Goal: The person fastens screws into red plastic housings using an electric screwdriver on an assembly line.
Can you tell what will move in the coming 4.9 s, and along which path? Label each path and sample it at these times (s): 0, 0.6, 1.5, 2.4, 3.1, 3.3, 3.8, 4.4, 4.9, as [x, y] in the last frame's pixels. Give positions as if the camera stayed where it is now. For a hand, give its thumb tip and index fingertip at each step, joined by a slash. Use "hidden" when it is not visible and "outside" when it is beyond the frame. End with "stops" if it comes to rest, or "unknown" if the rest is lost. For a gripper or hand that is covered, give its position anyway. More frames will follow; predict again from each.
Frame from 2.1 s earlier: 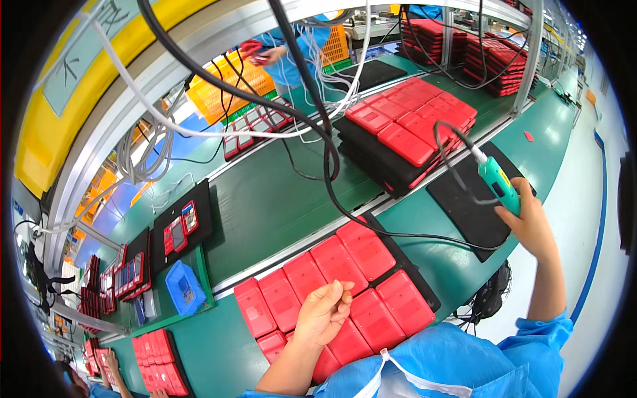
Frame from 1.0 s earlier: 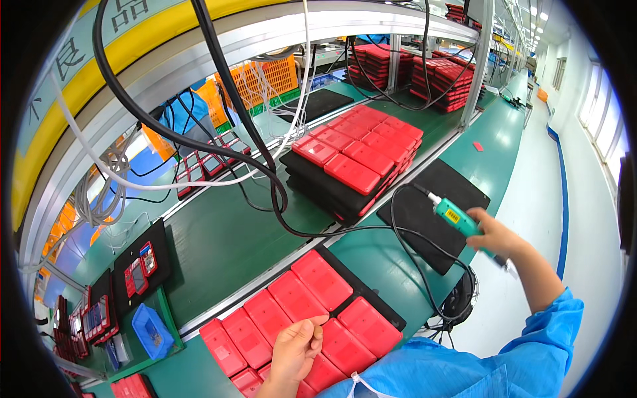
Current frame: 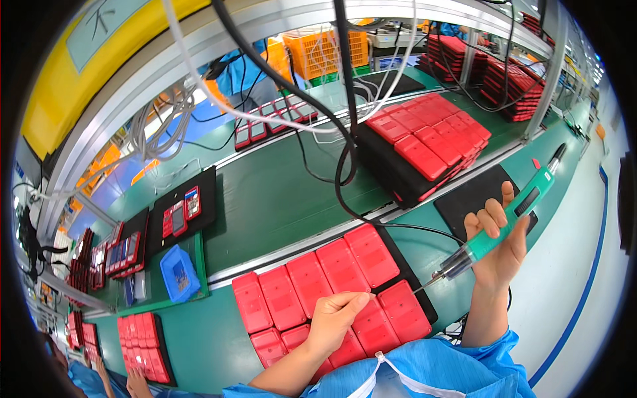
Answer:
green electric screwdriver: [495, 229] [481, 253] [470, 278] [461, 290] [462, 272] [450, 242] [437, 238] [431, 225] [453, 252]
left hand: [361, 296]/[370, 298] [383, 309]/[379, 303] [379, 305]/[378, 297] [379, 309]/[380, 300] [373, 306]/[368, 290] [333, 283]/[339, 276] [325, 278]/[335, 286] [331, 284]/[342, 290] [362, 299]/[360, 300]
right hand: [520, 218]/[511, 179] [496, 262]/[500, 220] [488, 303]/[486, 248] [453, 303]/[463, 267] [448, 289]/[462, 250] [426, 243]/[437, 217] [404, 240]/[418, 214] [397, 225]/[406, 218] [427, 257]/[441, 229]

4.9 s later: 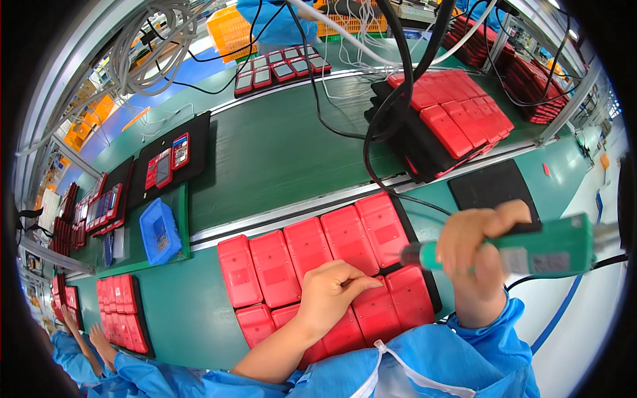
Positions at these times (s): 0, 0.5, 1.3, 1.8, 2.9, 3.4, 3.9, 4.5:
green electric screwdriver: [508, 251] [502, 283] [468, 249] [441, 258] [435, 242] [482, 285] [471, 276] [388, 276]
left hand: [369, 280]/[366, 281] [377, 291]/[365, 285] [305, 245]/[313, 239] [292, 240]/[306, 238] [328, 262]/[330, 268] [360, 283]/[351, 279] [360, 281]/[351, 273] [257, 296]/[266, 279]
right hand: [480, 251]/[496, 220] [475, 306]/[498, 260] [430, 263]/[448, 233] [387, 270]/[400, 242] [369, 253]/[379, 231] [464, 304]/[480, 254] [469, 291]/[465, 243] [338, 281]/[341, 254]

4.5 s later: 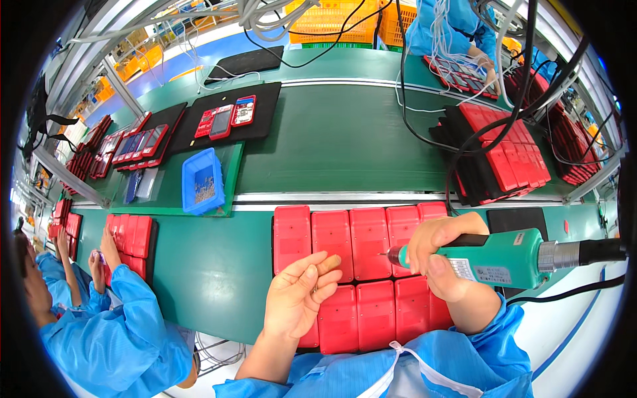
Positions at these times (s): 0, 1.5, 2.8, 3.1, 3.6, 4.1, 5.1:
green electric screwdriver: [473, 259] [451, 248] [488, 279] [491, 284] [438, 250] [395, 246] [394, 264]
left hand: [311, 268]/[323, 254] [311, 268]/[328, 273] [346, 252]/[362, 270] [348, 256]/[364, 274] [262, 259]/[266, 246] [249, 259]/[253, 249] [264, 257]/[264, 245]
right hand: [425, 260]/[442, 234] [395, 247]/[409, 231] [501, 309]/[501, 260] [501, 319]/[502, 266] [380, 265]/[394, 230] [340, 258]/[352, 230] [324, 281]/[332, 259]

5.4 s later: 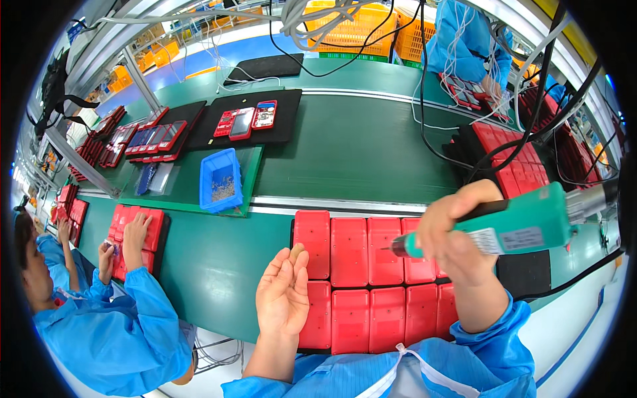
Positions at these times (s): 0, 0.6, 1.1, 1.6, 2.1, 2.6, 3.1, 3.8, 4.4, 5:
green electric screwdriver: [488, 229] [475, 225] [469, 228] [466, 235] [467, 236] [464, 245] [463, 223] [468, 228] [429, 239] [422, 225]
left hand: [284, 262]/[286, 250] [317, 264]/[323, 249] [313, 259]/[322, 254] [312, 258]/[322, 253] [314, 258]/[330, 258] [315, 257]/[330, 258] [314, 257]/[330, 258] [312, 258]/[329, 262] [275, 264]/[289, 260] [269, 265]/[288, 273]
right hand: [445, 238]/[455, 204] [475, 245]/[447, 212] [463, 253]/[440, 219] [463, 266]/[438, 233] [461, 269]/[438, 235] [427, 284]/[429, 265] [411, 238]/[418, 221] [417, 238]/[428, 217] [391, 254]/[392, 228] [359, 247]/[370, 235]

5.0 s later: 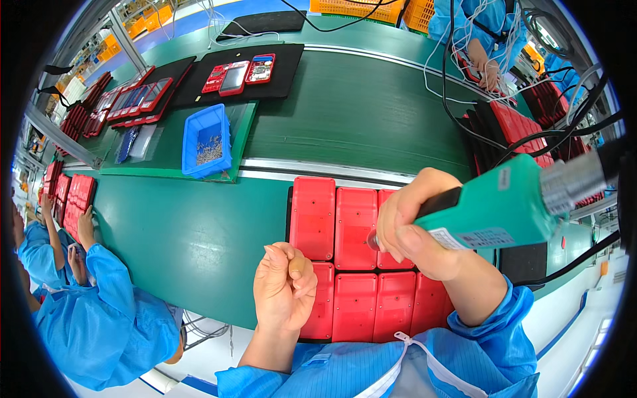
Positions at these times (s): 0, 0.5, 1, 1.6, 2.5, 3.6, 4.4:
green electric screwdriver: [473, 214] [505, 250] [489, 320] [475, 249] [384, 210] [483, 303] [474, 384]
left hand: [265, 245]/[288, 255] [281, 243]/[301, 253] [294, 239]/[314, 263] [266, 248]/[278, 242] [248, 257]/[256, 245] [235, 275]/[250, 271] [300, 346]/[315, 358]
right hand: [391, 235]/[405, 220] [498, 272]/[483, 224] [518, 369]/[485, 296] [473, 275]/[437, 208] [315, 238]/[325, 201] [478, 319]/[457, 260] outside/[453, 388]

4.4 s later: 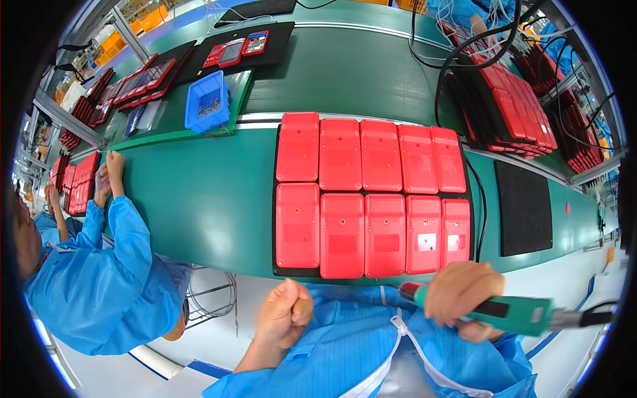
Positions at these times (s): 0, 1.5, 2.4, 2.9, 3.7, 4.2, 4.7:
green electric screwdriver: [483, 308] [502, 326] [470, 357] [433, 319] [344, 291] [325, 305] [337, 258]
left hand: [287, 282]/[302, 296] [321, 263]/[343, 277] [316, 261]/[329, 278] [298, 265]/[322, 266] [294, 292]/[305, 283] [287, 286]/[305, 267] [278, 272]/[307, 256]
right hand: [460, 333]/[457, 316] [517, 355]/[512, 318] [460, 391]/[449, 346] [456, 355]/[436, 313] [304, 308]/[292, 268] [285, 326]/[276, 281] [269, 275]/[280, 251]

